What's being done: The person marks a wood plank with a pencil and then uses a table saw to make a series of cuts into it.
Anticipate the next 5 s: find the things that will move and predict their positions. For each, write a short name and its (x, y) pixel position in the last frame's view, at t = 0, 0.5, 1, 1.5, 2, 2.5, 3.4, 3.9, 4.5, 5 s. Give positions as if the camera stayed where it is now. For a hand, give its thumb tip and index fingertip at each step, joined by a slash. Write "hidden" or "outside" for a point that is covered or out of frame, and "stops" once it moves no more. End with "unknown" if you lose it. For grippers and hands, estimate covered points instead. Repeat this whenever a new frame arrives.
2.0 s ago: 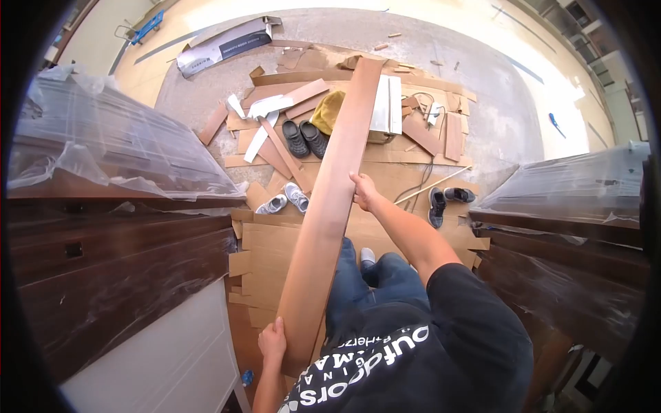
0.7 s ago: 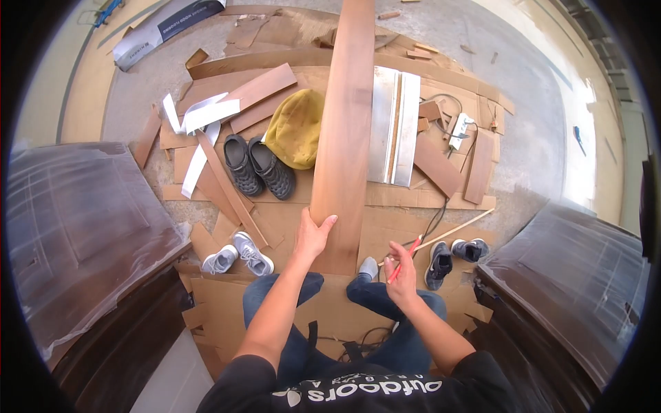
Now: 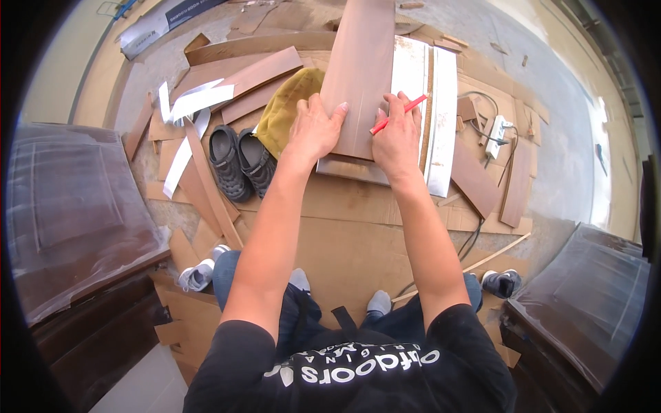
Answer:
long brown wood plank: (359, 72) (368, 26) (365, 6) (363, 32) (369, 37) (371, 45) (374, 69) (376, 73) (375, 70) (376, 68)
red pencil: (399, 115) (404, 55) (433, 31) (421, 40) (409, 50) (406, 48) hidden hidden hidden (400, 63)
left hand: (347, 107)/(320, 100) (359, 50)/(335, 49) (359, 45)/(335, 45) (356, 45)/(331, 45) (363, 44)/(340, 40) (364, 42)/(342, 36) (362, 46)/(338, 40) (361, 46)/(337, 40) (362, 47)/(345, 43) (361, 47)/(338, 41)
right hand: (385, 113)/(392, 98) (391, 56)/(394, 46) (421, 31)/(427, 26) (411, 50)/(419, 53) (397, 42)/(405, 37) (395, 47)/(397, 41) (395, 51)/(394, 49) stops

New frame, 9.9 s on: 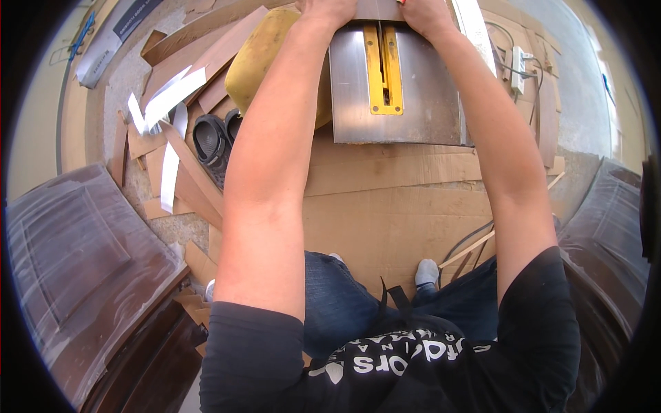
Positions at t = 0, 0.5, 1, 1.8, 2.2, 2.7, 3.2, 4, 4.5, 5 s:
long brown wood plank: (378, 10) (379, 11) (379, 11) (373, 5) (371, 7) outside outside outside outside outside
red pencil: (403, 2) (403, 3) (403, 4) (405, 4) (406, 5) (415, 4) (416, 10) (420, 23) (421, 33) (424, 45)
left hand: outside outside outside outside outside (356, 1)/outside (356, 6)/(322, 3) (357, 20)/(325, 12) (358, 30)/(324, 23) (359, 43)/(325, 34)
right hand: outside outside outside outside (403, 0)/outside (405, 6)/outside (408, 12)/(397, 2) (414, 27)/(401, 12) (416, 39)/(403, 22) (415, 56)/(406, 35)

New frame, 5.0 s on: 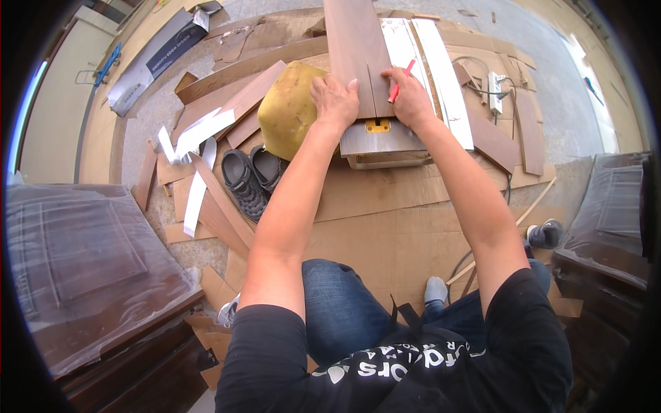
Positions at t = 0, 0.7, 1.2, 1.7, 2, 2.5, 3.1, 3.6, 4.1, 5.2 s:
long brown wood plank: (357, 50) (360, 54) (361, 56) (359, 60) (360, 65) (362, 73) (364, 87) (366, 86) (364, 87) (367, 100)
red pencil: (402, 81) (405, 94) (407, 103) (408, 112) (409, 119) (412, 132) (413, 145) (416, 147) (414, 149) (419, 175)
left hand: (356, 85)/(331, 80) (358, 98)/(334, 93) (359, 106)/(335, 101) (359, 115)/(335, 108) (360, 122)/(335, 114) (363, 134)/(333, 123) (364, 148)/(332, 135) (356, 132)/(332, 117) (354, 92)/(332, 92) (358, 112)/(336, 112)
right hand: (396, 90)/(388, 75) (400, 99)/(389, 87) (399, 112)/(393, 95) (402, 120)/(393, 104) (401, 130)/(395, 111) (406, 139)/(397, 124) (407, 147)/(401, 134) (407, 155)/(402, 138) (406, 158)/(399, 139) (411, 176)/(405, 163)

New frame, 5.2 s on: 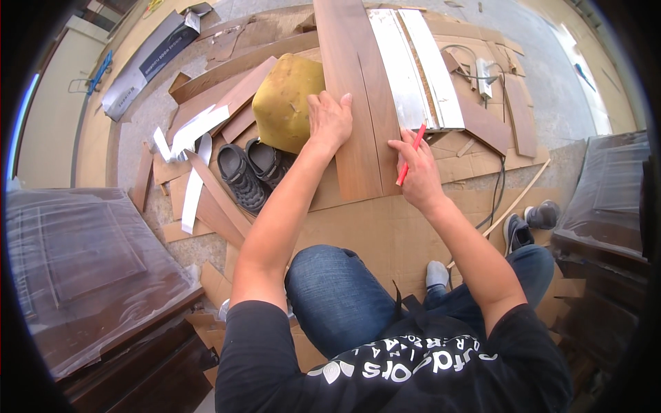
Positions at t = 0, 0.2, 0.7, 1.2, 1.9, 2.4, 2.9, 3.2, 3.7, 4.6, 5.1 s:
long brown wood plank: (357, 85) (357, 89) (358, 93) (359, 101) (366, 126) (374, 163) (362, 93) (351, 66) (360, 101) (365, 120) (365, 127)
red pencil: (411, 154) (412, 158) (414, 168) (415, 177) (412, 170) (410, 169) hidden hidden hidden hidden hidden
left hand: (348, 98)/(328, 99) (348, 102)/(328, 103) (350, 111)/(329, 110) (350, 119)/(330, 119) (356, 122)/(331, 117) (354, 118)/(328, 114) (347, 137)/(326, 127) (334, 176)/(313, 156) (317, 91)/(309, 91) (347, 81)/(333, 81) (349, 89)/(332, 88)
right hand: (404, 155)/(397, 143) (403, 164)/(397, 148) (405, 171)/(398, 158) (406, 181)/(400, 167) (383, 170)/(388, 162) (380, 170)/(389, 163) (377, 164)/(381, 157) (377, 160)/(381, 153) (375, 168)/(381, 161) (379, 173)/(387, 164) (382, 184)/(389, 174)

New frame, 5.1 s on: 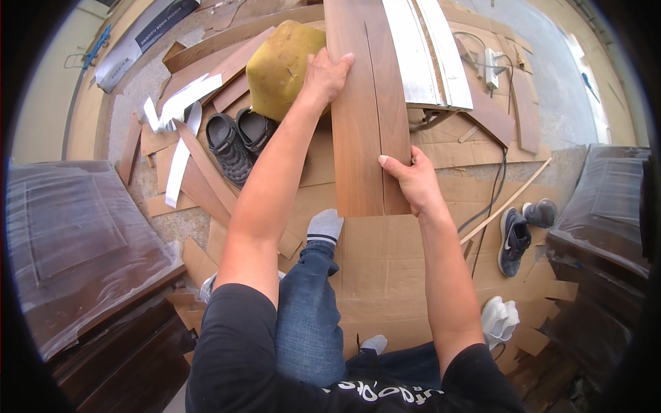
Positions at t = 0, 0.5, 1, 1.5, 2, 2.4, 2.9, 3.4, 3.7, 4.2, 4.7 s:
long brown wood plank: (368, 97) (367, 103) (367, 107) (369, 114) (370, 118) (367, 118) (369, 123) (369, 130) (368, 130) (370, 137) (370, 142)
red pencil: hidden hidden hidden hidden hidden hidden (414, 240) (413, 255) (413, 259) (413, 268) (412, 281)
right hand: (382, 158)/(390, 149) (383, 173)/(390, 162) (384, 185)/(390, 171) (383, 195)/(389, 179) (385, 214)/(391, 196) (385, 220)/(391, 203) (385, 236)/(393, 218) (385, 252)/(391, 233) (384, 257)/(390, 238) (385, 266)/(391, 245) (385, 280)/(391, 255)

